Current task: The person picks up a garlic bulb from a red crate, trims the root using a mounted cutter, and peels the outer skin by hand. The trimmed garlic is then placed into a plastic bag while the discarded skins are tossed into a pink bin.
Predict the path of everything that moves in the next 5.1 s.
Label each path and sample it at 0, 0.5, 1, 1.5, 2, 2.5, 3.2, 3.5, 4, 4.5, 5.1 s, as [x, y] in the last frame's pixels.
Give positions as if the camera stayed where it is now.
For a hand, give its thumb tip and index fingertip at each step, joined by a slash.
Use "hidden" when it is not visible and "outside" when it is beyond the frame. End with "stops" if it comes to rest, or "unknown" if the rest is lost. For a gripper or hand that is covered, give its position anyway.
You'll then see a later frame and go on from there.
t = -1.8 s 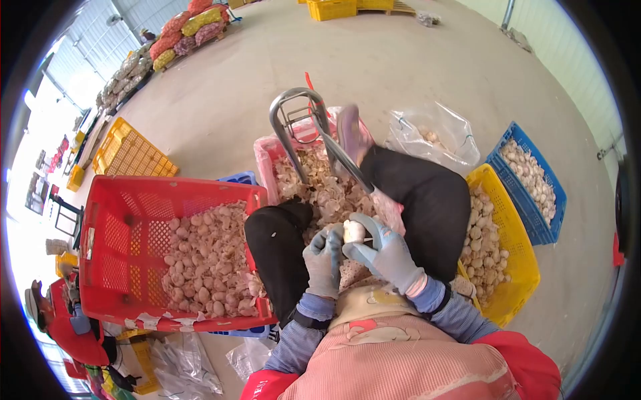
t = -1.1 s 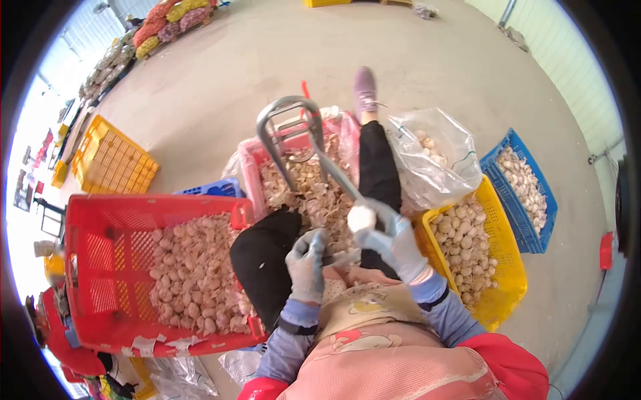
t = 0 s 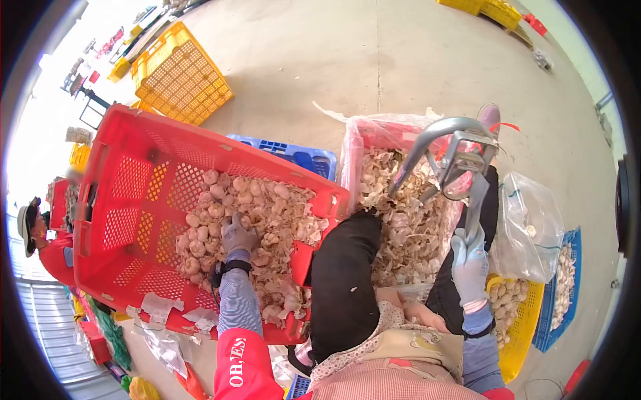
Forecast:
garlic bulb: hidden [279, 289] [276, 292] [274, 294] [278, 298] [275, 305] [279, 301] [392, 305] [436, 214] [448, 264] [447, 270]
metal cutter lever: [475, 208] [458, 208] [460, 207] [462, 207] [469, 197] [468, 205] [462, 215] [459, 212] [482, 233] [474, 231] [474, 231]
left hand: [254, 229]/[238, 215] [289, 290]/[274, 274] [281, 311]/[268, 299] [281, 293]/[269, 283] [286, 295]/[273, 291] [285, 300]/[280, 300] [284, 294]/[279, 297] [399, 312]/[397, 279] [434, 224]/[431, 200] [437, 267]/[437, 245] [449, 293]/[452, 254]
right hand: [458, 238]/[473, 222] [459, 240]/[471, 224] [460, 245]/[470, 233] [460, 245]/[467, 237] [460, 239]/[460, 233] [457, 249]/[462, 240] [457, 253]/[463, 243] [455, 253]/[454, 246] [482, 278]/[471, 268] [450, 291]/[471, 257] [462, 267]/[449, 266]

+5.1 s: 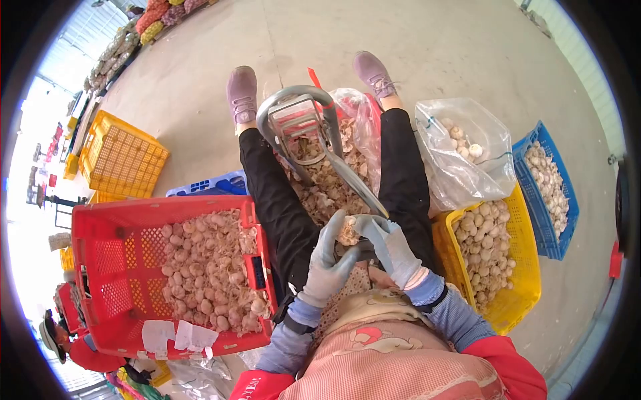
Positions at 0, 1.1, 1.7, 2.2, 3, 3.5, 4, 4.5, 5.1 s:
garlic bulb: [348, 230] [318, 181] [314, 180] [503, 262] hidden hidden hidden hidden hidden
metal cutter lever: [357, 184] [349, 177] [350, 177] [325, 164] [354, 173] [357, 159] [359, 158] [356, 162] [357, 165]
left hand: [356, 251]/[344, 213] [319, 184]/[319, 174] [307, 181]/[313, 170] [460, 292]/[470, 237] [139, 344]/[136, 331] [195, 283]/[189, 284] [217, 290]/[200, 285] [232, 300]/[213, 303] [245, 283]/[231, 279]
right hand: [363, 222]/[354, 225] [365, 215]/[357, 213] [369, 218]/[363, 220] [345, 200]/[350, 189] [355, 212]/[362, 205] [355, 203]/[356, 195] [355, 202]/[357, 191] [355, 199]/[361, 193] [360, 198]/[357, 191]

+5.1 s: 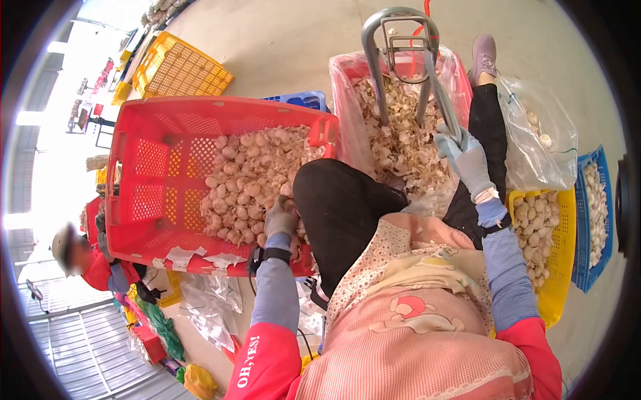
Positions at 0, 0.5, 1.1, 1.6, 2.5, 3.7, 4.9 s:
garlic bulb: hidden [265, 156] [417, 177] [430, 191] [412, 133] [415, 128] [431, 185]
metal cutter lever: [445, 106] [445, 105] [451, 117] [451, 117] [445, 111] [446, 98] [449, 121]
small knife: hidden hidden hidden hidden hidden [438, 164] [450, 203]
left hand: [295, 206]/[280, 199] [244, 165]/[270, 151] [429, 197]/[414, 163] [433, 209]/[421, 169] [429, 149]/[409, 120] [425, 130]/[419, 128] [433, 197]/[426, 172]
right hand: [443, 138]/[440, 132] [447, 140]/[464, 116] [422, 173]/[418, 160] [443, 164]/[427, 173] [444, 149]/[451, 147] [454, 149]/[466, 111] [457, 170]/[448, 163]

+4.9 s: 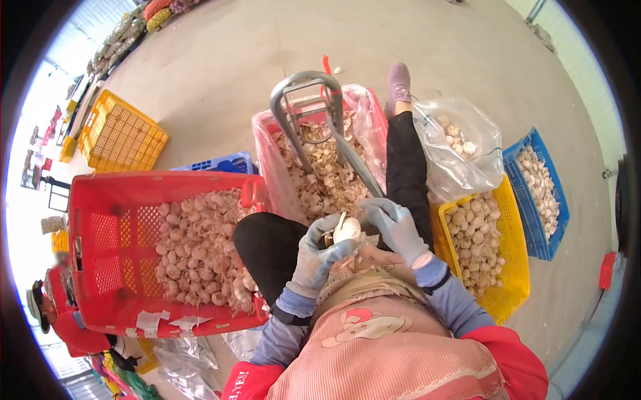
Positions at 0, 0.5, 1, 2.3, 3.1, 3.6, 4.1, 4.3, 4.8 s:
garlic bulb: [348, 231] [358, 227] [362, 238] [353, 228] [359, 220] [469, 147] hidden hidden hidden
garlic bulb: hidden hidden hidden hidden hidden [318, 248] [337, 225] [340, 226] [341, 237]
left hand: [349, 242]/[342, 219] [343, 223]/[346, 223] [340, 226]/[344, 223] [354, 244]/[351, 235] [354, 237]/[349, 226] [302, 220]/[318, 210] [328, 223]/[322, 199] [342, 236]/[327, 206] [349, 249]/[336, 211]
right hand: [371, 210]/[363, 206] [359, 239]/[360, 215] [365, 251]/[362, 225] [371, 217]/[358, 219] [360, 232]/[363, 210] [467, 158]/[470, 149] [335, 244]/[341, 221] [337, 242]/[344, 217] [357, 237]/[347, 219]

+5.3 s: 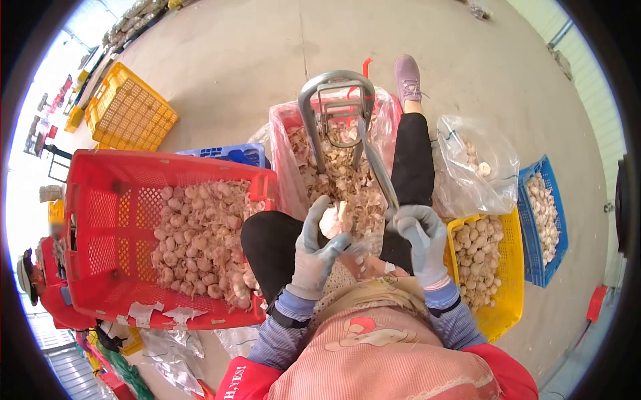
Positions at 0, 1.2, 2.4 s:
garlic bulb: [335, 221] [358, 224] [380, 228]
left hand: [349, 236]/[329, 201] [356, 237]/[352, 193] [337, 212]/[316, 192]
right hand: [406, 217]/[405, 211] [374, 207]/[369, 194] [392, 221]/[377, 219]

